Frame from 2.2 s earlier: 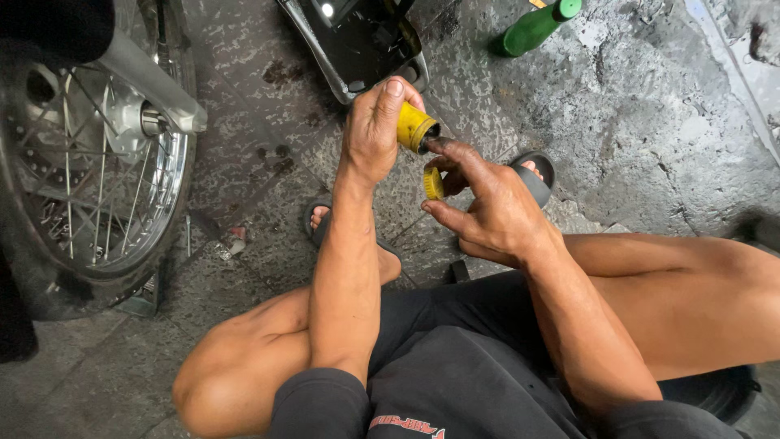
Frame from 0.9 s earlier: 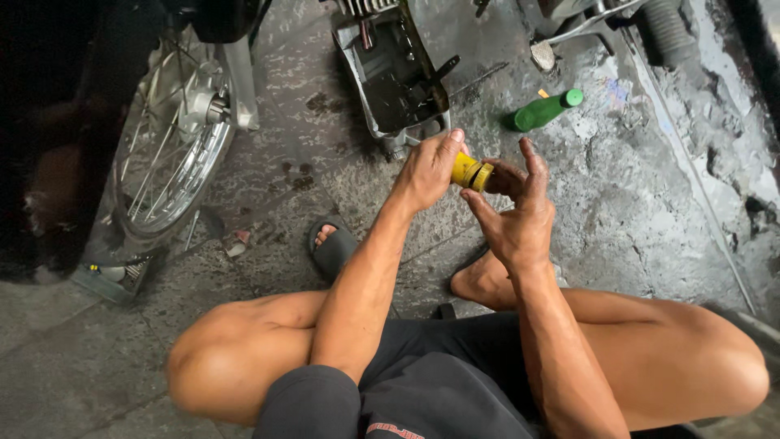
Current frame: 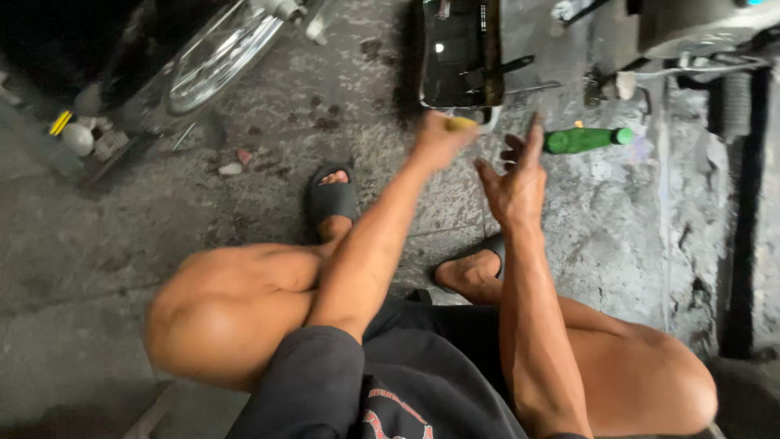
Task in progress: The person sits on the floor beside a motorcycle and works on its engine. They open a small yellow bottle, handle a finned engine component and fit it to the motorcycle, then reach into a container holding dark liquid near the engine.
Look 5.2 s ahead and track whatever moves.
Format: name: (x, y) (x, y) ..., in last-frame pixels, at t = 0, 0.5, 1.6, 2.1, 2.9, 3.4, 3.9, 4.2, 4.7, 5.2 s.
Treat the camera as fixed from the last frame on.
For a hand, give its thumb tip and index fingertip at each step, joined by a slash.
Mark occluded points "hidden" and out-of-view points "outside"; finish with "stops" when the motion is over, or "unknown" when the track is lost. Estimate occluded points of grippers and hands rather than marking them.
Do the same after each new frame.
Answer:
small yellow bottle: (456, 124) (306, 105) (313, 107) stops
yellow bottle cap: (466, 124) (309, 102) stops
left hand: (477, 122)/(463, 116) (314, 67)/(300, 81) outside outside outside outside outside outside outside/(480, 1) (499, 0)/(493, 5)
right hand: (479, 163)/(542, 112) (532, 46)/outside outside outside outside outside outside outside outside (576, 1)/outside

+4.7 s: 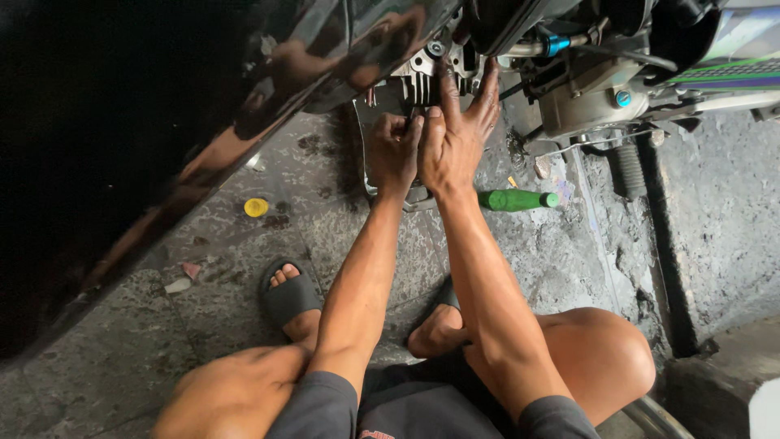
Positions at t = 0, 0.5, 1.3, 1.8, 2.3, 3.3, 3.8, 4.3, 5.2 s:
thin black rubber hose: (411, 115) (416, 121) (447, 122) (438, 123) (437, 141) hidden hidden hidden hidden
left hand: (419, 119)/(406, 126) (423, 130)/(418, 129) (443, 109)/(462, 111) (432, 109)/(448, 108) (422, 106)/(442, 111) (399, 95)/(412, 87) (399, 97)/(411, 86) (399, 109)/(403, 100) (396, 117)/(402, 112)
right hand: (436, 109)/(443, 64) (489, 138)/(481, 120) (499, 110)/(436, 112) (465, 101)/(438, 95) (478, 122)/(465, 117) (452, 88)/(400, 102) (440, 94)/(402, 110) (436, 96)/(423, 86) (410, 98)/(415, 85)

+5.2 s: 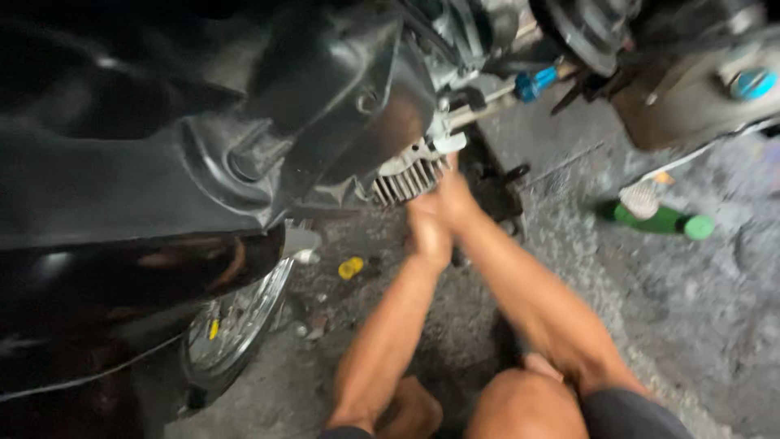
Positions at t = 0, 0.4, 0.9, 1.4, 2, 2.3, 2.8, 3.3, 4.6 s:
left hand: (416, 181)/(430, 165) (406, 171)/(412, 158) (407, 152)/(416, 140) (417, 166)/(423, 155) (419, 172)/(424, 161) (420, 176)/(425, 166) (406, 165)/(407, 151) (406, 167)/(419, 153) (418, 198)/(439, 183)
right hand: (403, 175)/(421, 143) (412, 168)/(403, 149) (429, 156)/(409, 165) (425, 151)/(410, 148) (427, 158)/(419, 135) (425, 159)/(417, 142) (407, 157)/(399, 146) (418, 154)/(407, 133) (442, 220)/(432, 208)

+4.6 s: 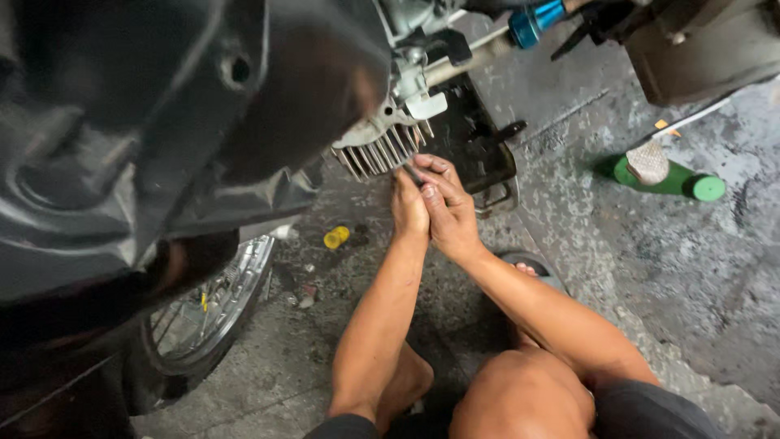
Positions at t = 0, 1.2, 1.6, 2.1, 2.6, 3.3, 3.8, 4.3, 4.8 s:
thin black rubber hose: (414, 174) (447, 221) (449, 222) (443, 223) (464, 226) (403, 162) hidden hidden hidden
left hand: (400, 164)/(422, 147) (412, 197)/(420, 193) (412, 200)/(422, 196) (367, 216)/(372, 208) (419, 250)/(416, 237) (374, 200)/(334, 179) (415, 169)/(370, 119) (413, 169)/(381, 134) (412, 166)/(394, 132)
right hand: (426, 191)/(415, 177) (461, 237)/(467, 226) (459, 239)/(464, 229) (504, 230)/(500, 220) (519, 211)/(516, 204) (404, 164)/(408, 163) (389, 154)/(382, 142) (387, 153)/(381, 139) (395, 136)/(387, 130)

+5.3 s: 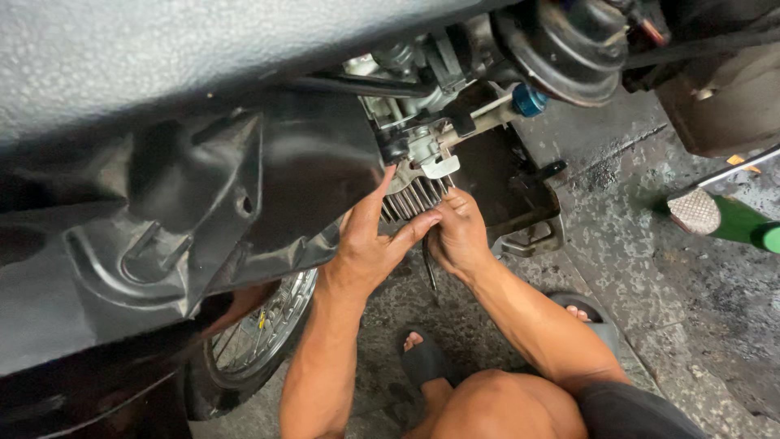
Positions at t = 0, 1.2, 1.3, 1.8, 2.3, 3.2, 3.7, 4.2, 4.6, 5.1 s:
thin black rubber hose: (429, 266) hidden hidden (433, 250) hidden hidden (423, 250) hidden hidden hidden
left hand: (433, 220)/(392, 168) (440, 211)/(400, 159) (442, 211)/(403, 158) (437, 217)/(392, 163) (437, 213)/(390, 163) (437, 207)/(405, 158) (438, 209)/(390, 152) (440, 200)/(407, 158) (441, 200)/(410, 154) (436, 208)/(392, 170)
right hand: (425, 202)/(417, 193) (423, 192)/(415, 170) (424, 186)/(416, 168) (421, 191)/(413, 174) (427, 197)/(419, 181) (422, 192)/(411, 185) (426, 190)/(416, 177) (424, 188)/(417, 173) (422, 190)/(417, 171) (427, 199)/(423, 182)

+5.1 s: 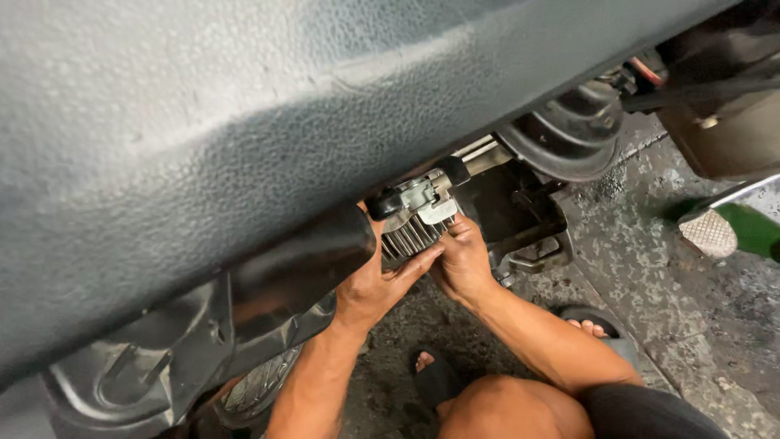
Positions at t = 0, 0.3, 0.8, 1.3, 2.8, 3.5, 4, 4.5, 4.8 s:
left hand: (436, 246)/(388, 213) (437, 244)/(404, 217) (431, 247)/(384, 217) (433, 258)/(390, 225) (414, 203)/(440, 177) (418, 215)/(440, 185) (411, 181)/(414, 161) (424, 196)/(430, 168) (422, 193)/(430, 167)
right hand: (427, 230)/(422, 214) (427, 224)/(418, 217) (428, 223)/(419, 216) (429, 224)/(422, 211) (439, 201)/(419, 186) (436, 190)/(412, 180) (432, 193)/(413, 185) (426, 201)/(401, 203) (421, 204)/(398, 204)

